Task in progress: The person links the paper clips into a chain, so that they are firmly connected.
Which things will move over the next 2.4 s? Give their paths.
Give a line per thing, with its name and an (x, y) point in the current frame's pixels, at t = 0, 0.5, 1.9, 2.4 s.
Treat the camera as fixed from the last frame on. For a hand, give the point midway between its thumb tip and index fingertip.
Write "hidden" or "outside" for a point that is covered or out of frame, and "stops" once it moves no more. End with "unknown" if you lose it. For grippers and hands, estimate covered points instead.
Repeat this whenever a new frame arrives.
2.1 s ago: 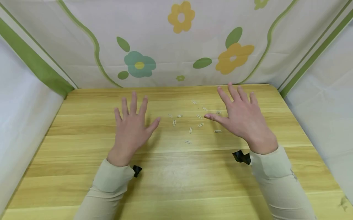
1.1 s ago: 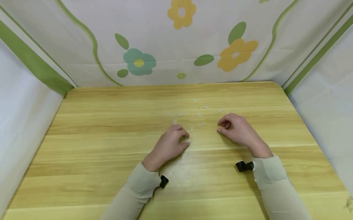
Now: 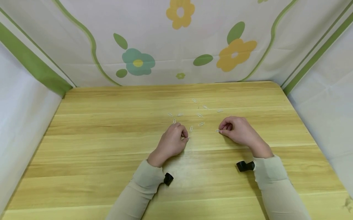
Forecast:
white paper clip: (189, 138) (187, 132) (181, 118) (182, 119)
white paper clip: (218, 130) (218, 130) (197, 119) (190, 117)
left hand: (188, 140) (186, 134) (182, 120) (184, 120)
right hand: (221, 131) (220, 131) (197, 120) (191, 118)

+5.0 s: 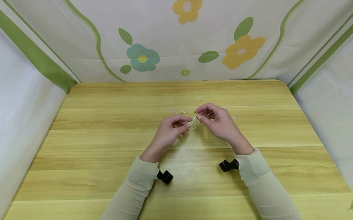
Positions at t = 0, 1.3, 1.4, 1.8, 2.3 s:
white paper clip: (194, 119) (186, 115) stops
left hand: (191, 124) (186, 119) stops
right hand: (197, 115) (207, 123) (207, 124) (207, 123) (205, 119)

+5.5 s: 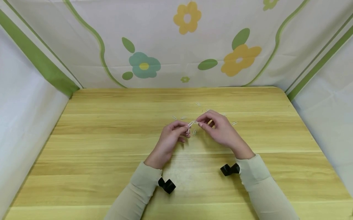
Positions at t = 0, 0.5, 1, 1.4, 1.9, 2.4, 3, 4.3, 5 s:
white paper clip: (195, 131) (195, 131) (195, 131) (195, 131) (195, 131) (195, 132) (196, 128) (196, 121) (194, 121)
right hand: (198, 124) (201, 122) (203, 121) (198, 125) (197, 127) (195, 133) (198, 128) (199, 121) (198, 124)

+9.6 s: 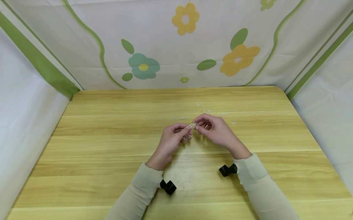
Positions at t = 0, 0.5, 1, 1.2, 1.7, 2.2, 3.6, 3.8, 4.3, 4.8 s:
white paper clip: hidden hidden hidden hidden (203, 120) (202, 121) (199, 123) (197, 123) (193, 122) (193, 120)
right hand: (195, 126) (199, 120) (197, 122) (197, 123) (205, 119) (205, 122) (201, 125) (199, 124) (195, 124) (194, 119)

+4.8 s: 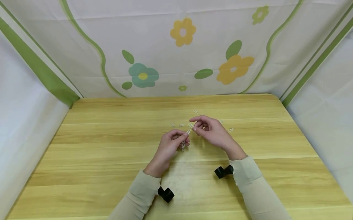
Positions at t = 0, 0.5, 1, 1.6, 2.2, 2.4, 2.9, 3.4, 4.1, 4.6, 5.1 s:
right hand: (192, 126) (191, 125) (192, 124) (192, 126) (192, 127) (192, 128) (191, 129) (189, 131) (192, 128) (190, 129) (207, 123)

